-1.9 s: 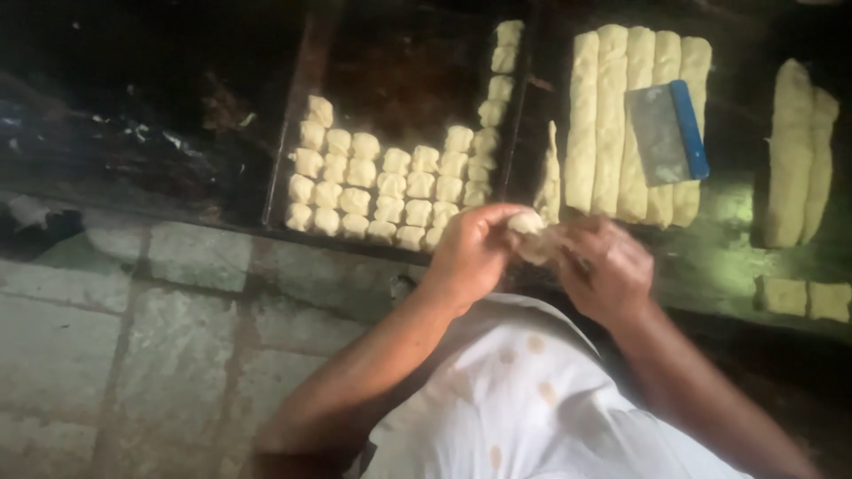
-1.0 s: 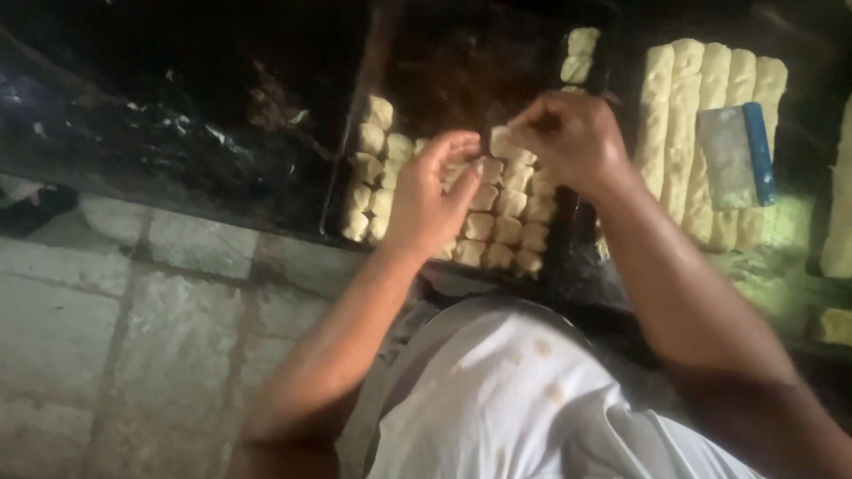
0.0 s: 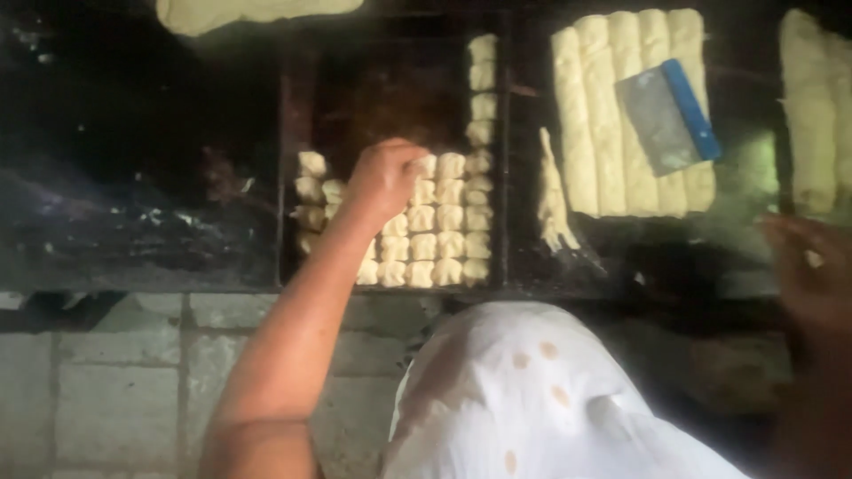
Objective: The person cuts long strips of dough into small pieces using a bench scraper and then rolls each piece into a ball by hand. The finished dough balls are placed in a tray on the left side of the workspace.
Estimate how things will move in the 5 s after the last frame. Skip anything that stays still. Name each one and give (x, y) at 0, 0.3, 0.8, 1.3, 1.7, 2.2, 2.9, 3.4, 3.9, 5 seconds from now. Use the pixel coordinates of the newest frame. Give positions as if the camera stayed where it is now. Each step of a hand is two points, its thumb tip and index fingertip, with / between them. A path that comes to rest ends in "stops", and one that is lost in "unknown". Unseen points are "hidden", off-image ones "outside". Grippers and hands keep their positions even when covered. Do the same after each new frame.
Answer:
small dough piece: (425, 165) (442, 170) stops
small dough piece: (817, 280) (817, 280) (815, 278) (598, 265) (567, 266) (544, 252) (452, 249) (428, 183) (446, 171) (414, 175)
small dough piece: outside outside outside outside outside outside hidden hidden hidden (597, 248)
left hand: (421, 165)/(426, 154) (416, 158)/(429, 151) (537, 214)/(541, 183) (592, 266)/(599, 249) (554, 262)/(565, 247) (539, 262)/(546, 225) (448, 255)/(432, 210) (403, 189)/(412, 175) (429, 174)/(443, 171) (613, 256)/(626, 239)
right hand: (783, 234)/(777, 227) outside (811, 299)/(827, 281) (617, 269)/(610, 241) (582, 277)/(576, 261) (553, 255)/(556, 234) (467, 250)/(453, 231) (502, 155)/(481, 135) (764, 239)/(763, 229) (639, 252)/(632, 229)

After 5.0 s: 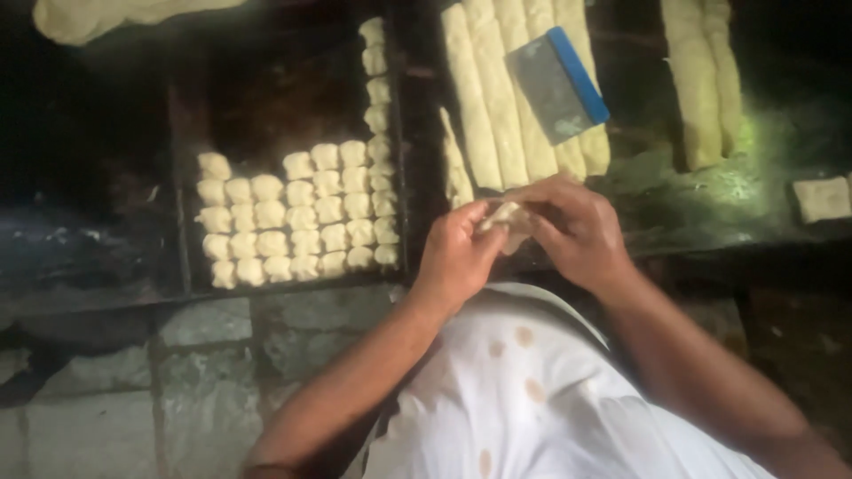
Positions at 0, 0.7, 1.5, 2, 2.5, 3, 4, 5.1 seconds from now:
small dough piece: (506, 220) (507, 217) (405, 183) (442, 188) (422, 206) (304, 171) (282, 170) (282, 170)
small dough piece: (821, 200) (821, 200) (821, 200) (821, 200) (821, 200) (819, 197) (814, 190) (485, 243)
left hand: (500, 226)/(513, 208) (495, 241)/(483, 203) (418, 194)/(407, 159) (456, 199)/(450, 172) (427, 216)/(434, 196) (283, 227)/(266, 199) (293, 171)/(291, 148) (469, 231)/(486, 222)
right hand: (523, 219)/(513, 198) (520, 218)/(515, 203) (469, 233)/(465, 213) (502, 214)/(491, 202) (453, 219)/(439, 218) (322, 167)/(330, 164) (735, 175)/(738, 150) (499, 268)/(491, 243)

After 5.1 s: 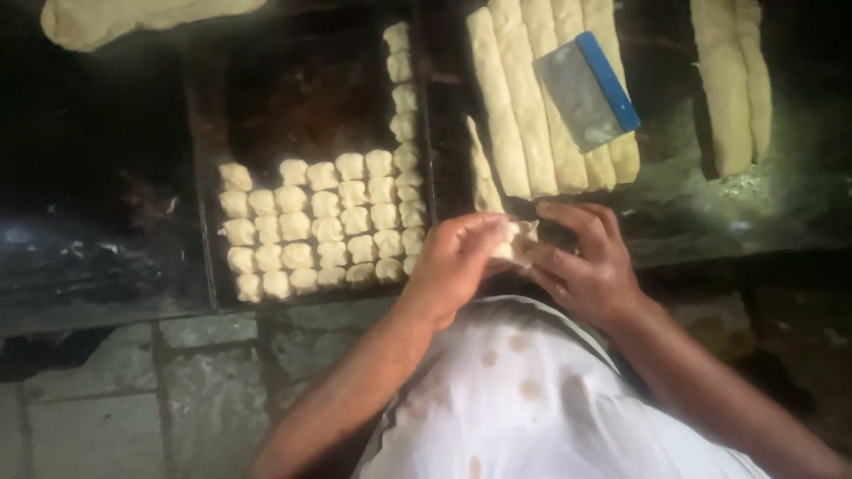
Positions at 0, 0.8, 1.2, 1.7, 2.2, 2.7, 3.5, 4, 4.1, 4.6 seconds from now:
small dough piece: (514, 242) (453, 227) (483, 233) (450, 235) (366, 235) (278, 162) (284, 157) stops
small dough piece: outside outside outside outside outside outside outside outside outside (580, 263)
left hand: (495, 230)/(511, 222) (449, 240)/(439, 245) (464, 247)/(447, 217) (455, 244)/(460, 214) (370, 248)/(357, 210) (254, 263)/(232, 241) (268, 257)/(262, 246) (429, 210)/(433, 194) (466, 208)/(472, 194) (632, 266)/(628, 238)
right hand: (524, 268)/(519, 243) (597, 291)/(591, 272) (513, 240)/(507, 214) (480, 275)/(478, 247) (403, 235)/(373, 218) (287, 147)/(292, 141) (459, 127)/(451, 120) outside outside (685, 232)/(682, 221)

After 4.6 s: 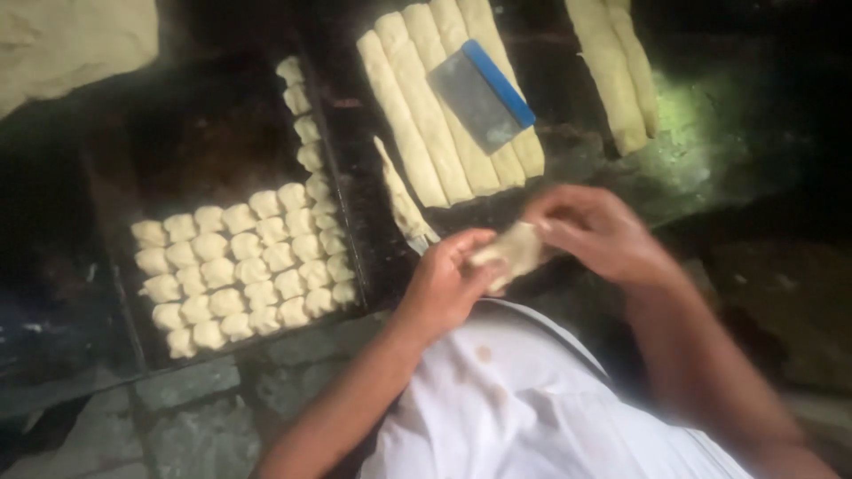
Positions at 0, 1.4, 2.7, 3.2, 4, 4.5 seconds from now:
small dough piece: (511, 253) (455, 257) (461, 277) (419, 254) (396, 257) (274, 179)
left hand: (497, 265)/(493, 237) (434, 278)/(418, 233) (391, 292)/(384, 299) (387, 285)/(373, 280) (373, 290)/(371, 273) (231, 299)/(214, 271)
right hand: (542, 220)/(539, 210) (476, 168)/(490, 114) (478, 304)/(473, 298) (426, 258)/(408, 236) (369, 268)/(351, 251) (259, 179)/(263, 186)

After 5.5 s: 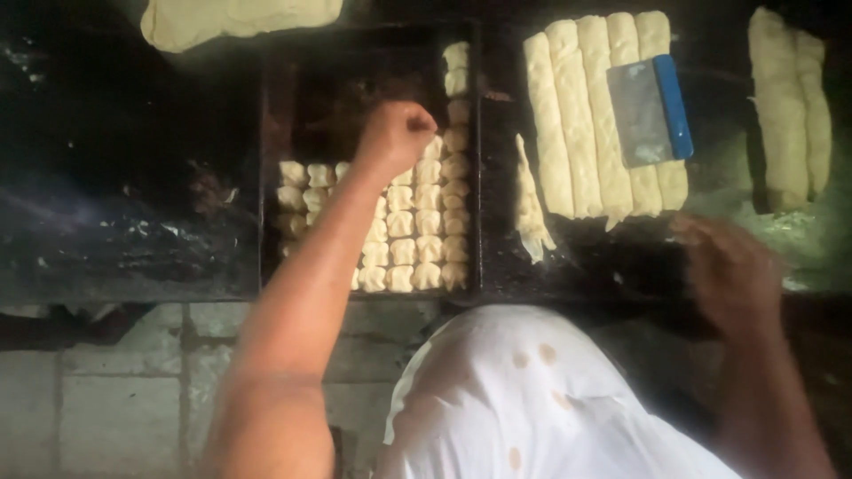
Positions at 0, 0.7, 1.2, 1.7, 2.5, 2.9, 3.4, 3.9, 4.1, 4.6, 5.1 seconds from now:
blue-handled bench scraper: (650, 110) (650, 110) (650, 110) (645, 92) (585, 60) stops
small dough piece: (431, 148) (440, 132) stops
thin ragged dough scrap: (528, 204) (528, 204) (527, 186) (544, 136) stops
long dough strip: (664, 110) (664, 110) (664, 110) (664, 110) (660, 105) (744, 298) (850, 253) outside outside (846, 246) (826, 240)
left hand: (429, 129)/(431, 126) (420, 179)/(414, 157) (425, 235)/(422, 215) (417, 232)/(413, 217) (558, 232)/(553, 208) (661, 208)/(713, 181) (816, 246)/(792, 239) (835, 258)/(820, 259) (817, 251)/(801, 254) (761, 245)/(748, 243) (705, 242)/(690, 227)
right hand: (691, 235)/(680, 220) (606, 226)/(614, 210) (541, 190)/(539, 177) (610, 128)/(636, 94) (670, 46)/(686, 16) outside outside outside outside (815, 268)/(829, 242) (741, 258)/(745, 232)

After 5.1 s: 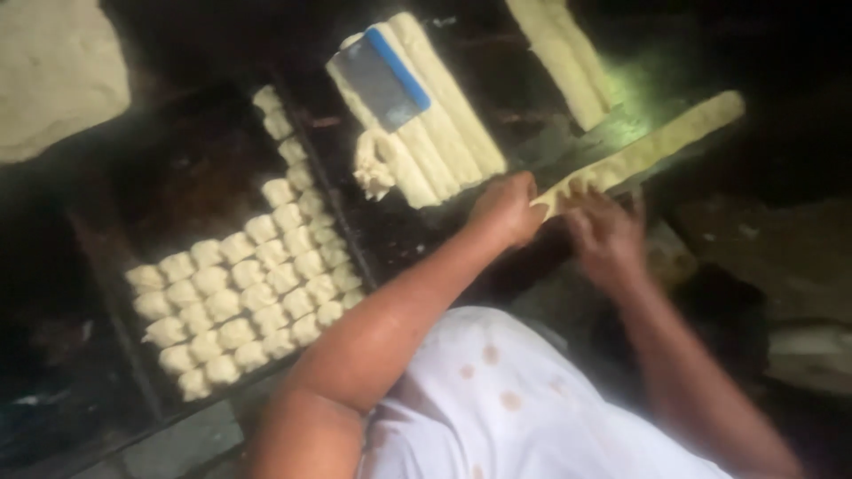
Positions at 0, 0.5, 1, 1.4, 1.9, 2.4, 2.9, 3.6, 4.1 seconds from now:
blue-handled bench scraper: (381, 80) (381, 80) (381, 80) (353, 71) (576, 193) (559, 194) (646, 136) outside (580, 37)
long dough strip: (636, 157) (612, 166) (592, 176) (619, 173) stops
left hand: (545, 206)/(530, 196) (486, 218)/(482, 216) (374, 251)/(364, 246) (334, 289)/(325, 285) (376, 273)/(367, 258) (464, 246)/(456, 235) (463, 236)/(456, 230) (475, 237)/(465, 232) (491, 247)/(472, 230)
right hand: (575, 210)/(570, 185) (517, 253)/(509, 228) (480, 268)/(475, 238) (350, 98)/(365, 39) (565, 167)/(571, 151) (550, 184)/(569, 172) (640, 126)/(643, 114) (762, 77)/(777, 72) outside

